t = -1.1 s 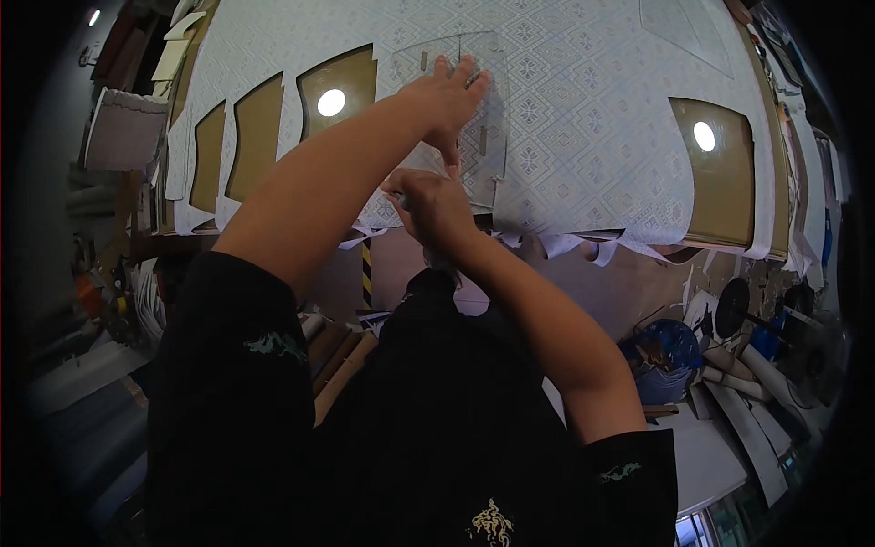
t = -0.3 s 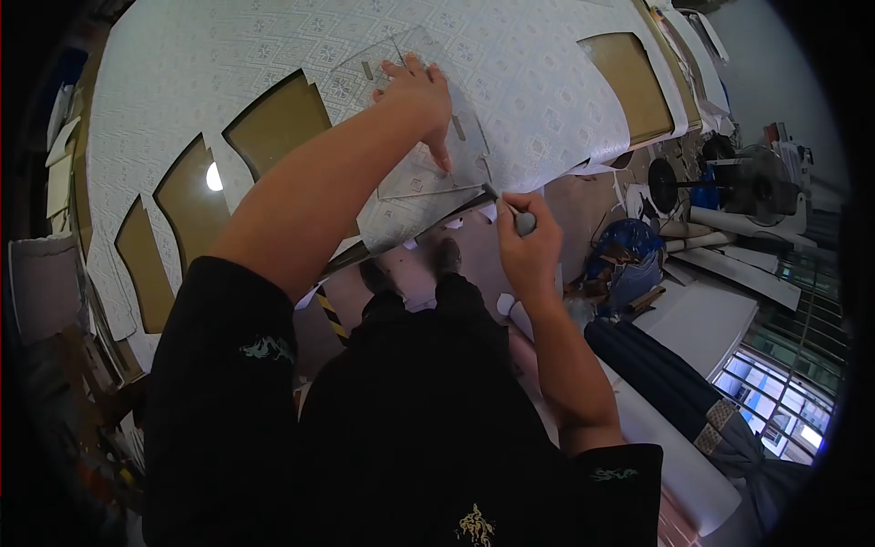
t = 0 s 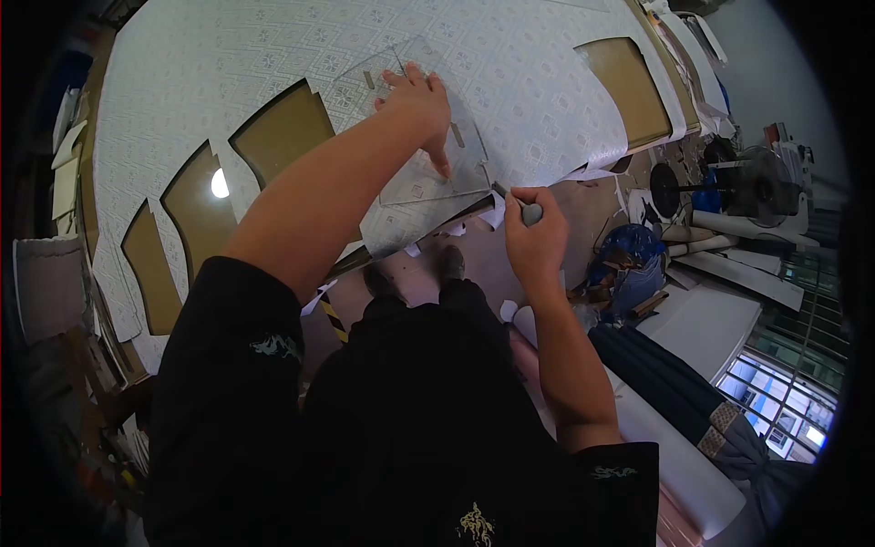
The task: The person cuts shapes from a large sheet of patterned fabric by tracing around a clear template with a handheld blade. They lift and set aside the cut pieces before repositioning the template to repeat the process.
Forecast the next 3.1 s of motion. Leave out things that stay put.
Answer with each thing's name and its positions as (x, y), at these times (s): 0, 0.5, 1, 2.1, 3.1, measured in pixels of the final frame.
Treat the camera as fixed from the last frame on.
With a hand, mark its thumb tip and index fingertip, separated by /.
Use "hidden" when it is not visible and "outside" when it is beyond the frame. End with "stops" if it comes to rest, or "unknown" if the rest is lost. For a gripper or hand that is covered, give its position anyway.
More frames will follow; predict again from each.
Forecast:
grey-handled cutting blade: (517, 204) (517, 197) (511, 198) (525, 147) (519, 150)
right hand: (509, 197)/(516, 193) (509, 193)/(516, 189) (501, 192)/(507, 188) (520, 159)/(517, 149) (517, 160)/(510, 151)

